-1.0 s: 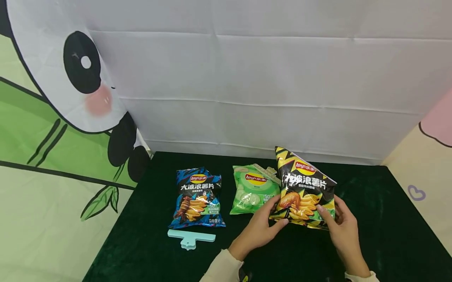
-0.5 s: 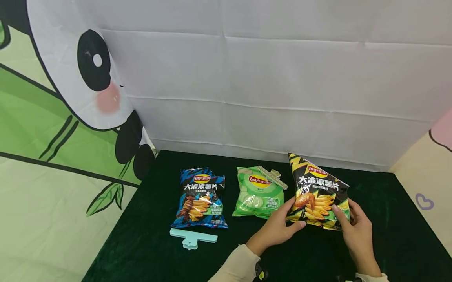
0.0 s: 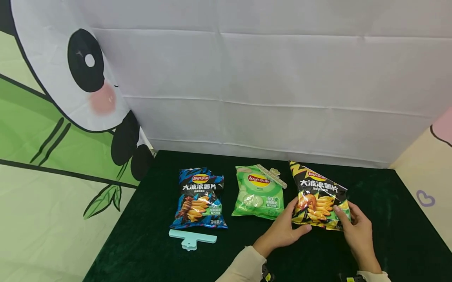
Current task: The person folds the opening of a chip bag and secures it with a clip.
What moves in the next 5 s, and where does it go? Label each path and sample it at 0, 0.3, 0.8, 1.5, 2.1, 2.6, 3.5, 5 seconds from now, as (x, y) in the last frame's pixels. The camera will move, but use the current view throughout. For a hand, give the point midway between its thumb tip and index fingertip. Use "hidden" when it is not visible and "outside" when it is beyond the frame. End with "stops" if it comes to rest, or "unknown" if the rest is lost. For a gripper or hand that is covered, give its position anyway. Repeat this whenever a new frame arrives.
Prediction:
yellow and black chip bag with lilac clip: (319, 199) (321, 203) (321, 206) (324, 208) (320, 206) (325, 209) stops
left hand: (298, 209) (300, 212) (302, 217) (300, 209) (249, 194) (207, 190) (178, 194) (189, 196)
right hand: (332, 202) (333, 205) (334, 207) (341, 207) (322, 196) (278, 191) (214, 204) (215, 200)

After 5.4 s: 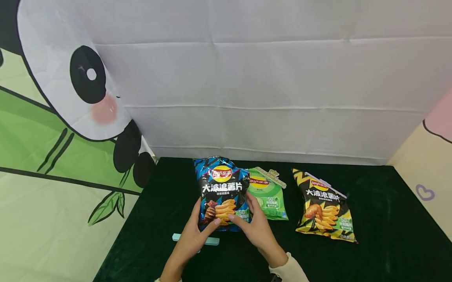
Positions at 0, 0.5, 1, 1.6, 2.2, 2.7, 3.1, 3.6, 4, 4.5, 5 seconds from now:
blue and black chip bag: (223, 194) (250, 202) (265, 220) (267, 230) (267, 235) (268, 236) (269, 237) (269, 237) (269, 238) (266, 237) (265, 235)
left hand: (205, 203) (230, 212) (241, 222) (241, 226) (255, 191) (262, 199) (262, 201) (263, 203) (265, 203) (257, 204) (220, 199)
right hand: (233, 200) (261, 208) (279, 224) (284, 224) (277, 220) (284, 219) (289, 221) (290, 227) (283, 223) stops

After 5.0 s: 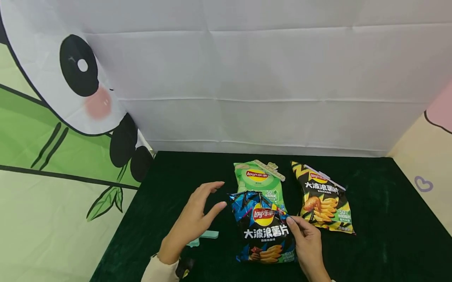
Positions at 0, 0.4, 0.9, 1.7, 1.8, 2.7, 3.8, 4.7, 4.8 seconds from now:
light blue bag clip: (199, 236) (199, 236) (195, 234) (196, 228) (194, 227) (240, 182) (272, 206) (277, 209) (277, 209)
left hand: (219, 195) (195, 242) (194, 234) (192, 219) (191, 220) (234, 183) (262, 204) (270, 209) (270, 209)

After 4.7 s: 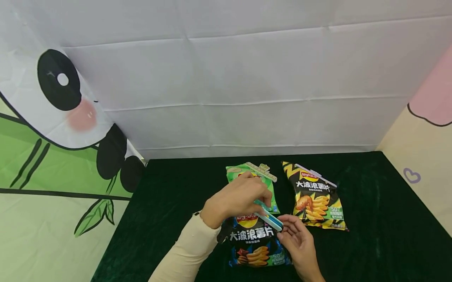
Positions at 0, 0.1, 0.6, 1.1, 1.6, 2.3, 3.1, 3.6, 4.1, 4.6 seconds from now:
blue and black chip bag: (256, 233) (256, 234) (255, 236) (255, 235) (254, 233) (232, 219) (208, 193) (198, 183) (194, 187) (195, 194)
light blue bag clip: (264, 214) (264, 214) (260, 212) (261, 209) (261, 206) (241, 195) (214, 168) (205, 158) (200, 164) (201, 173)
left hand: (260, 212) (260, 213) (251, 191) (234, 236) (238, 237) (214, 222) (184, 200) (180, 191) (174, 190) (175, 193)
right hand: (273, 222) (272, 222) (272, 222) (273, 220) (274, 216) (252, 209) (226, 200) (213, 192) (204, 195) (202, 200)

